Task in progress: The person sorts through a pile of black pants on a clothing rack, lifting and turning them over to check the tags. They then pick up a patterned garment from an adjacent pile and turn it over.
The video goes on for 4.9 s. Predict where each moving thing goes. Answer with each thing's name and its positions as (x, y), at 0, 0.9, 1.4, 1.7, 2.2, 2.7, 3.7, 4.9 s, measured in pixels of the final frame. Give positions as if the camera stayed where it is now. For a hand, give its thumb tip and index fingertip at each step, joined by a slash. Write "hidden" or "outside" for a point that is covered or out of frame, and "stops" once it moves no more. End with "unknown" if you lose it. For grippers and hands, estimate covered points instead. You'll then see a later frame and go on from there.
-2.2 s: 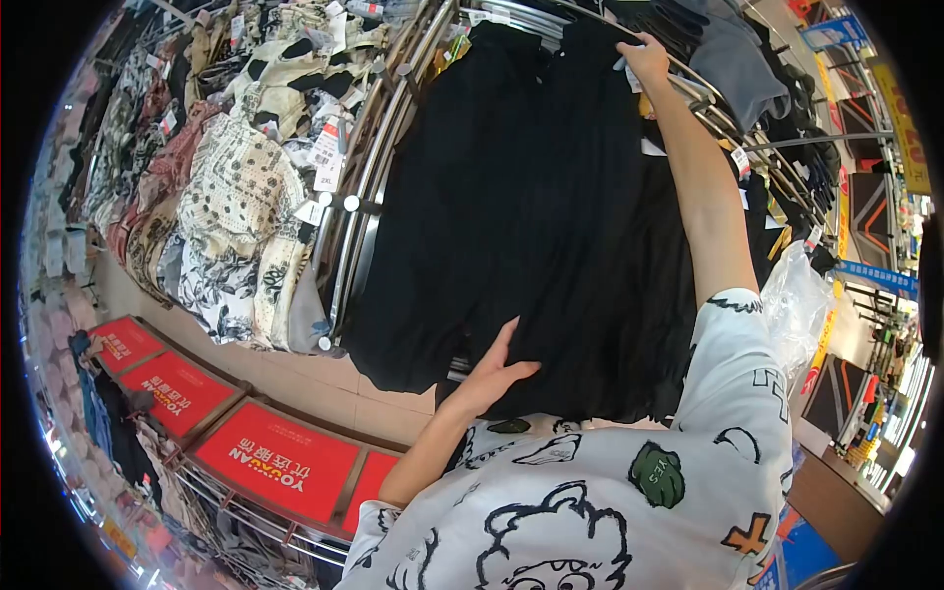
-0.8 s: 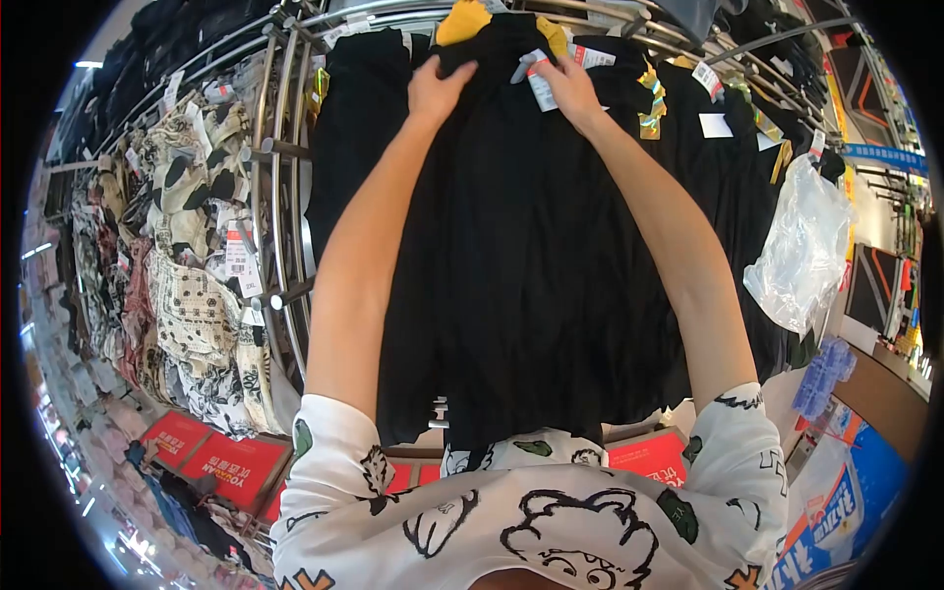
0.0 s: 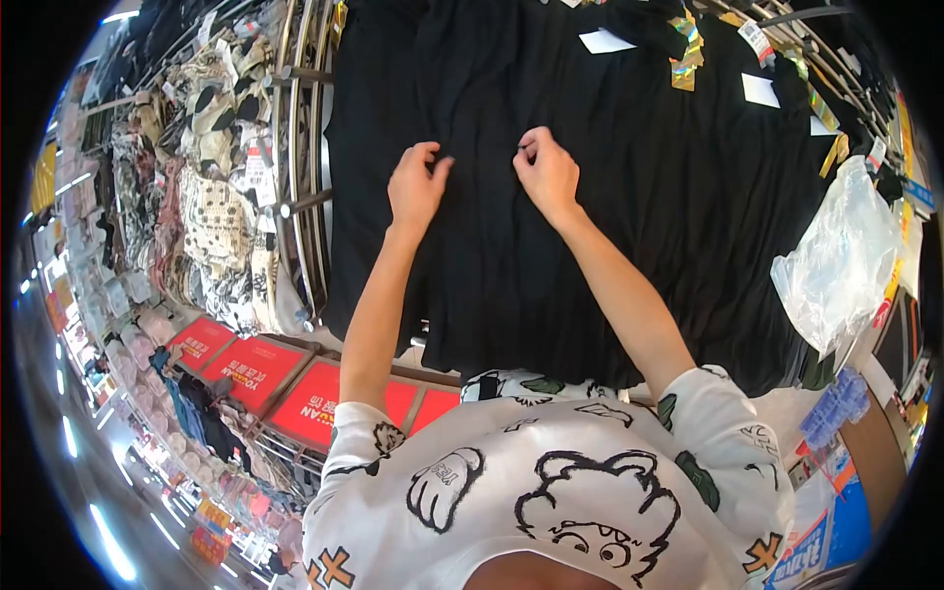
black pants with yellow tag: (481, 162) (520, 159) (493, 169) (495, 173) (496, 156) (482, 168) (469, 155) (469, 155)
left hand: (449, 160)/(434, 149) (425, 306)/(413, 299) (463, 380)/(463, 373) (463, 390)/(463, 383) (463, 357)/(468, 345) (428, 382)/(418, 372) (676, 360)/(676, 346) (740, 286)/(727, 271)
right hand: (525, 150)/(534, 141) (527, 335)/(563, 317) (511, 382)/(521, 368) (486, 424)/(487, 424) (459, 397)/(461, 381) (481, 395)/(486, 383) (732, 302)/(724, 292) (782, 87)/(813, 60)

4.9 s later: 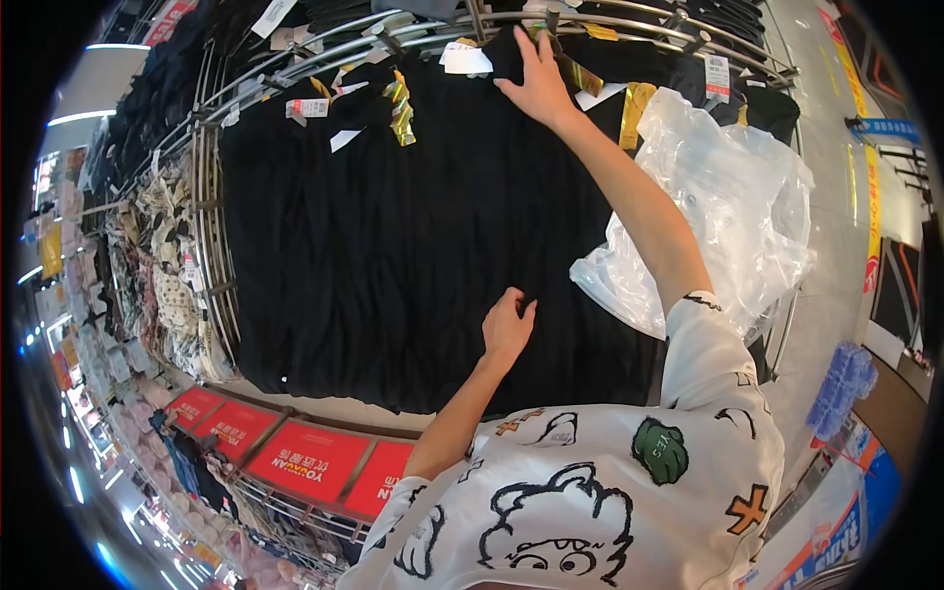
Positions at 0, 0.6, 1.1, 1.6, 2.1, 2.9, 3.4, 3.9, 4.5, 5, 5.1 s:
clear plastic bag: (715, 214) (708, 233) (706, 240) (714, 244) (704, 257) stops
cream dotted patterned garment: (174, 299) (174, 299) (174, 299) (174, 299) (174, 299) (174, 299) (174, 299) (164, 306) (159, 348) stops
left hand: (535, 305)/(516, 292) (549, 361)/(553, 326) (559, 388)/(555, 349) (555, 419)/(558, 387) (459, 384)/(448, 363) (282, 424)/(279, 415) (221, 406)/(220, 398) (180, 381)/(183, 374) (142, 356)/(145, 347) (153, 339)/(164, 331) (148, 344)/(160, 337)
right hand: (496, 84)/(520, 28) (704, 184)/(737, 163) (719, 254)/(748, 240) (654, 270)/(680, 242) (457, 359)/(450, 334) (277, 385)/(272, 373) (186, 343)/(183, 334) (175, 334)/(173, 321) (166, 338)/(172, 329) (159, 362)/(157, 346) (158, 366)/(154, 351)

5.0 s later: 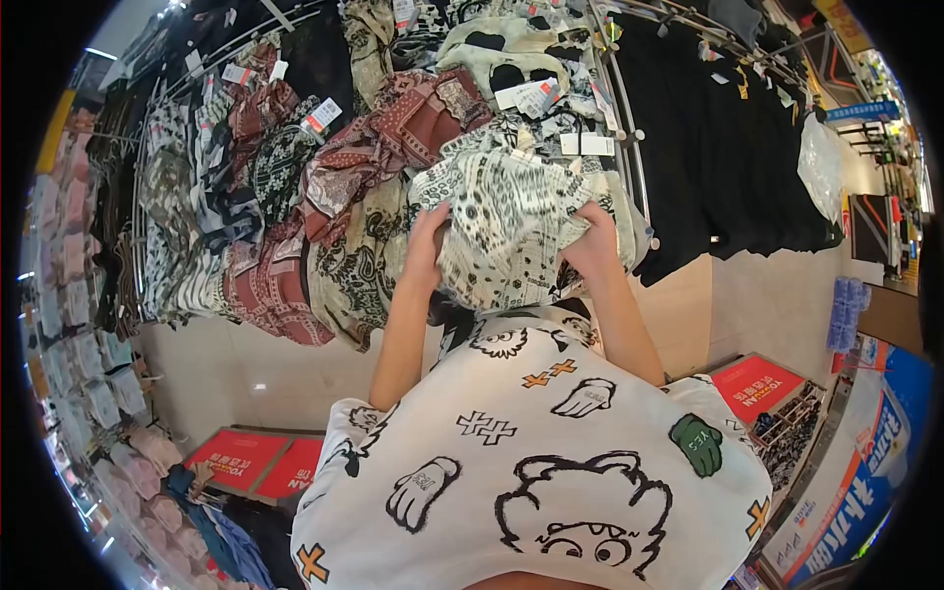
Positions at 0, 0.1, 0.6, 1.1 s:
cream dotted patterned garment: (506, 218) (500, 220) (371, 201) (331, 190)
left hand: (437, 202)/(452, 199) (441, 204)/(457, 200) (303, 225)/(315, 202) (351, 202)/(308, 181)
right hand: (573, 208)/(553, 180) (567, 218)/(537, 190) (556, 185)/(562, 171) (544, 145)/(579, 129)

